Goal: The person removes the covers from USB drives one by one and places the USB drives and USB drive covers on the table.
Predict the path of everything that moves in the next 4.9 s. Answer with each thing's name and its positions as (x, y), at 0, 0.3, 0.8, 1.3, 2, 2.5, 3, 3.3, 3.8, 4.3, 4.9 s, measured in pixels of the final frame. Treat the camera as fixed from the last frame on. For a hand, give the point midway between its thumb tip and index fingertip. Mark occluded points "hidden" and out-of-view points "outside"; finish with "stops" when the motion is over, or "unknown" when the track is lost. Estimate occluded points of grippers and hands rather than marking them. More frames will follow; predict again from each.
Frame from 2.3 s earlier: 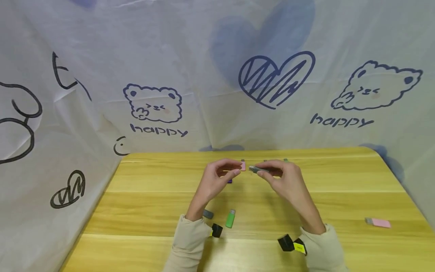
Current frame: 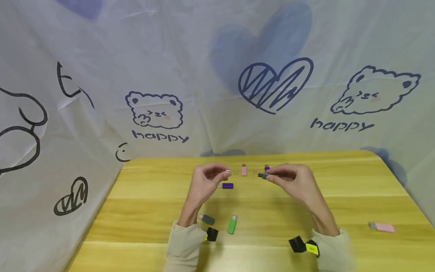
gray USB drive: (266, 176) (273, 173) (302, 167) (307, 170) stops
clear USB cover: (229, 172) (228, 170) (232, 172) (234, 175) (235, 175) (269, 174) (299, 168) (300, 171) stops
left hand: (231, 170) (226, 169) (230, 171) (232, 173) (232, 174) (264, 173) (294, 166) (296, 168) (296, 169) (291, 160) (238, 155)
right hand: (262, 173) (269, 169) (296, 162) (301, 163) (301, 167) (317, 164) (347, 166) (357, 169) (360, 171) (353, 170) (340, 167)

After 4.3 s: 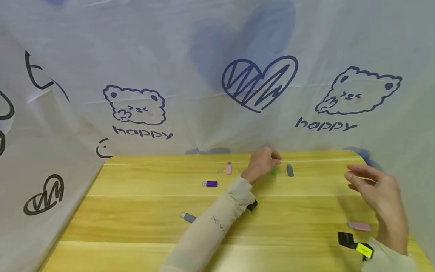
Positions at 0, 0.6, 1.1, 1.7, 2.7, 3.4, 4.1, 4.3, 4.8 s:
pink USB drive: (362, 227) (362, 227) (362, 227) (357, 226) (299, 181) (243, 177) (231, 180) stops
clear USB cover: (351, 224) (351, 224) (351, 224) (350, 224) (290, 179) (235, 175) (224, 178) stops
left hand: (276, 159) (222, 154) (209, 163) (202, 163) (211, 167) (219, 171) (223, 176) stops
right hand: (334, 170) (323, 167) (334, 199) (342, 219) (288, 177) (240, 174) (229, 177) stops

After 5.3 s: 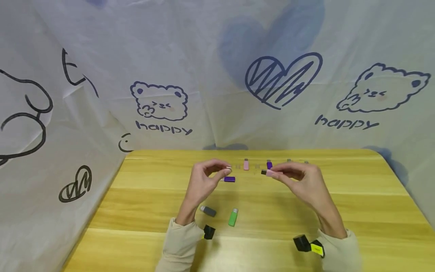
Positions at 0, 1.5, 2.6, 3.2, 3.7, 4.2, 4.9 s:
pink USB drive: (271, 174) (249, 185) stops
clear USB cover: (230, 168) (231, 180) (242, 184) stops
left hand: (231, 167) (229, 178) (241, 181) (236, 174) (215, 157) (207, 154) (205, 155)
right hand: (265, 171) (246, 179) (285, 162) (289, 162) (285, 158) (248, 163) (223, 174)

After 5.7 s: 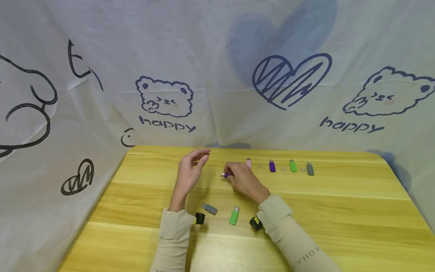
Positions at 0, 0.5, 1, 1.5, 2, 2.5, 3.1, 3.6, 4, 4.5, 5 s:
purple USB drive: (228, 175) (252, 167) (265, 168) (259, 170) (256, 172) (256, 172) (271, 165) (281, 173) (277, 184) stops
clear USB cover: (223, 175) (244, 166) (256, 167) (250, 169) (247, 171) (247, 172) (230, 161) (231, 162) (234, 164) (240, 167) (260, 177)
left hand: (208, 152) (213, 154) (229, 159) (245, 166) (246, 168) (246, 168) (229, 159) (230, 160) (233, 163) (238, 166) (257, 175)
right hand: (224, 173) (244, 166) (257, 167) (253, 169) (251, 171) (251, 171) (265, 164) (275, 168) (272, 178) (271, 180) (294, 166)

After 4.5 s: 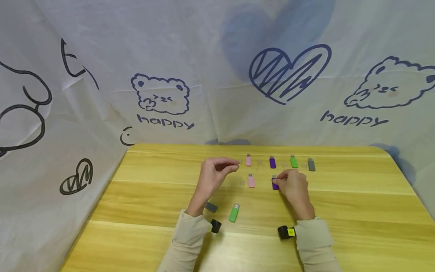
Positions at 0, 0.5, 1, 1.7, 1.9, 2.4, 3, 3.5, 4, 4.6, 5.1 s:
clear USB cover: (238, 165) (259, 175) (266, 181) stops
green USB drive: (234, 214) (234, 214) (234, 214) (234, 214) (234, 214) (234, 214) (234, 214) (234, 214) (234, 212) (246, 193) (259, 174)
clear USB cover: (237, 206) (237, 206) (237, 206) (237, 206) (237, 206) (237, 206) (237, 206) (237, 206) hidden hidden (253, 172)
left hand: (236, 164) (256, 172) (263, 178) (262, 176) (261, 169) (225, 149) (211, 148) (209, 147) (207, 147) (208, 146) (217, 150)
right hand: (271, 178) (294, 163) (319, 161) (322, 161) (322, 161) (315, 157) (267, 167) (234, 196) (226, 205) (236, 202) (250, 170)

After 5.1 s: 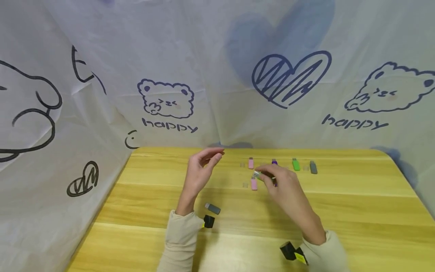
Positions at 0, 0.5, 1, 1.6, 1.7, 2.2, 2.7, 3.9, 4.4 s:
green USB drive: (262, 176) (268, 169) (259, 170) (257, 172) (257, 172) (274, 165) (308, 167) (302, 187) (303, 187)
clear USB cover: (256, 174) (260, 166) (251, 166) (250, 169) (250, 170) (228, 161) (230, 160) (271, 180) (293, 181)
left hand: (221, 152) (235, 157) (248, 164) (248, 167) (248, 167) (227, 160) (229, 159) (267, 178) (289, 177)
right hand: (253, 171) (260, 166) (254, 168) (253, 169) (253, 169) (270, 164) (301, 163) (298, 179) (328, 169)

